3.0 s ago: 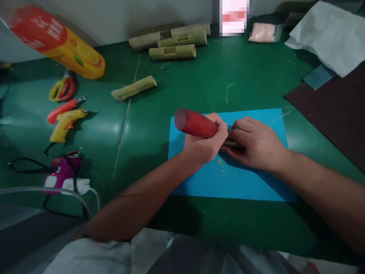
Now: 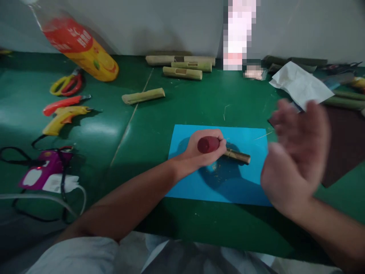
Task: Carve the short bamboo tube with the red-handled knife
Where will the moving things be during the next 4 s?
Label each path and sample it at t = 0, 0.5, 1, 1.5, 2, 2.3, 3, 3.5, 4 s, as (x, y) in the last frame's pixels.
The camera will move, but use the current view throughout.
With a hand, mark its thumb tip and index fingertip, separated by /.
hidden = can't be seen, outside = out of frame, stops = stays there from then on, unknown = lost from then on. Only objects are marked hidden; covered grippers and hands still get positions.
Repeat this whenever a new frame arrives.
red-handled carving knife: (212, 145) (214, 147) (211, 147) (206, 149) (202, 150) (205, 145) (213, 141) (208, 145) (204, 142)
short thin bamboo tube: (232, 155) (232, 155) (232, 155) (230, 155) (227, 155) (228, 154) (227, 155) (226, 153) (224, 152)
left hand: (226, 141)/(220, 150) (226, 143)/(220, 149) (225, 142)/(219, 150) (229, 142)/(219, 151) (225, 140)/(219, 150) (223, 142)/(222, 144) (228, 138)/(222, 142) (226, 141)/(221, 143) (224, 140)/(217, 145)

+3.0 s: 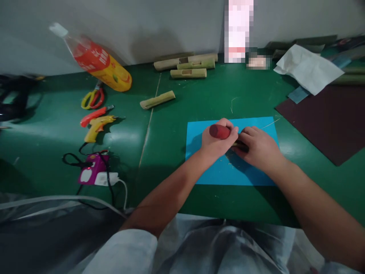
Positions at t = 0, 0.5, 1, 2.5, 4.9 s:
red-handled carving knife: (223, 132) (219, 136) (216, 134) (219, 131) (220, 134)
right hand: (234, 145)/(238, 146) (234, 145)/(236, 144) (233, 146)/(235, 143) (234, 144)/(237, 144) (240, 141)/(243, 131)

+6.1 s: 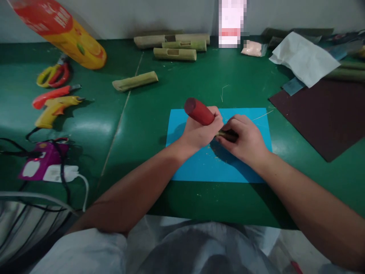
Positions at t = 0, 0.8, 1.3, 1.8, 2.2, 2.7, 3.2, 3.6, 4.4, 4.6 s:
red-handled carving knife: (204, 115) (206, 116) (201, 110) (204, 119) (202, 121) (202, 121) (196, 118) (200, 120) stops

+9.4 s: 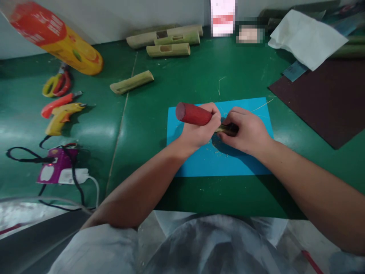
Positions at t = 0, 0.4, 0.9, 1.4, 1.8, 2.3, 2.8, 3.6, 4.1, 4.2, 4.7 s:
red-handled carving knife: (200, 116) (189, 108) (199, 115) (199, 115) (198, 113) (199, 113) (199, 114) (199, 115) (198, 110) (193, 108) (198, 114)

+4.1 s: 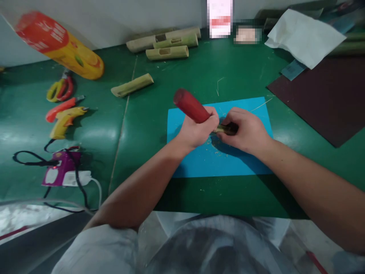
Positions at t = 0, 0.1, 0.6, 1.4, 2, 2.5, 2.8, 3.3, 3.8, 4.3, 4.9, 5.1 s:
red-handled carving knife: (197, 111) (192, 110) (197, 115) (193, 113) (199, 118) (199, 116) (198, 118) (195, 116) (198, 118) (195, 117) (194, 118) (191, 116)

